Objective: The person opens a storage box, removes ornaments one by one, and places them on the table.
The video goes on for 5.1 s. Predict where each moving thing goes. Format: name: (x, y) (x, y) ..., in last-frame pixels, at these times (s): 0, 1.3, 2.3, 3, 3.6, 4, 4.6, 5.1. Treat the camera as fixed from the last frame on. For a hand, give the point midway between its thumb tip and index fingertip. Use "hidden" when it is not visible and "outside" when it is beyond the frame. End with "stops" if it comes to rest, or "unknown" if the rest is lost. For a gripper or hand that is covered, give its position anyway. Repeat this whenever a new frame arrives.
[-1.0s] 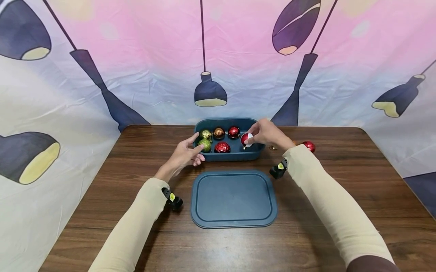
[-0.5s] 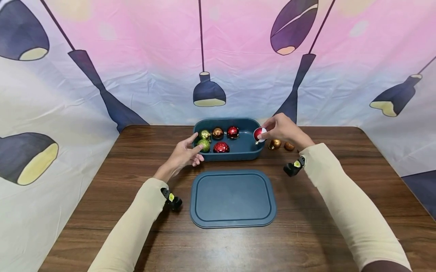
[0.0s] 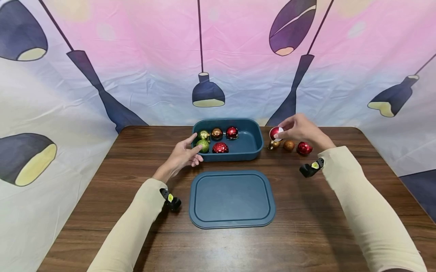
red and white ornament: (276, 134) (320, 150) (319, 155) stops
right hand: (271, 132) (317, 147) (318, 153) (308, 139) (272, 138) (249, 137) (232, 134) (227, 131)

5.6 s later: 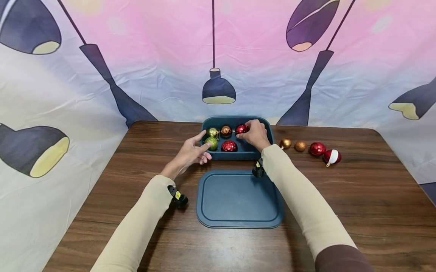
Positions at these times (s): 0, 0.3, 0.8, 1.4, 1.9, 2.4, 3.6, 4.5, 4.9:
shiny red ornament: (241, 131) (241, 131) (245, 127) (254, 124) (266, 125) (279, 130) (289, 151) (288, 155) (288, 156)
right hand: (236, 130) (236, 131) (239, 128) (249, 125) (261, 125) (274, 131) (284, 151) (284, 157) (285, 155)

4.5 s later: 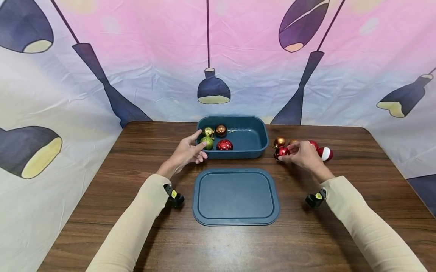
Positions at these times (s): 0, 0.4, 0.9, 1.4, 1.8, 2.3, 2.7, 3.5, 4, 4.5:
large textured red ornament: (225, 146) (225, 146) (225, 146) (225, 146) (225, 146) (225, 146) (225, 145) (226, 145) (230, 142) (239, 137)
right hand: (278, 155) (279, 153) (278, 142) (260, 131) (240, 132) (226, 140) (220, 142) (218, 145) (221, 142) (231, 136)

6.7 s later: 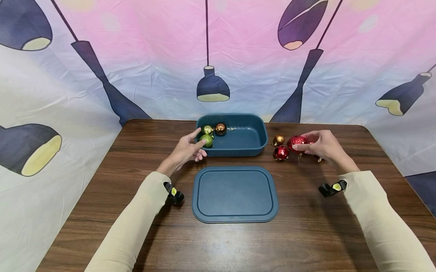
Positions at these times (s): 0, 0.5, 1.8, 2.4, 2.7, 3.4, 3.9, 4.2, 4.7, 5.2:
large textured red ornament: (297, 144) (300, 152) stops
right hand: (291, 143) (293, 150) (295, 148) (281, 134) (261, 130) (229, 131) (218, 130) (215, 129) stops

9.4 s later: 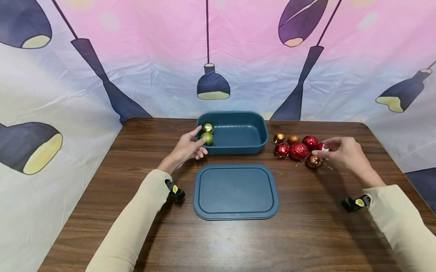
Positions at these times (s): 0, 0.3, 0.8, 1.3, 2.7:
right hand: (312, 148) (290, 135) (246, 131) (218, 136) (200, 136)

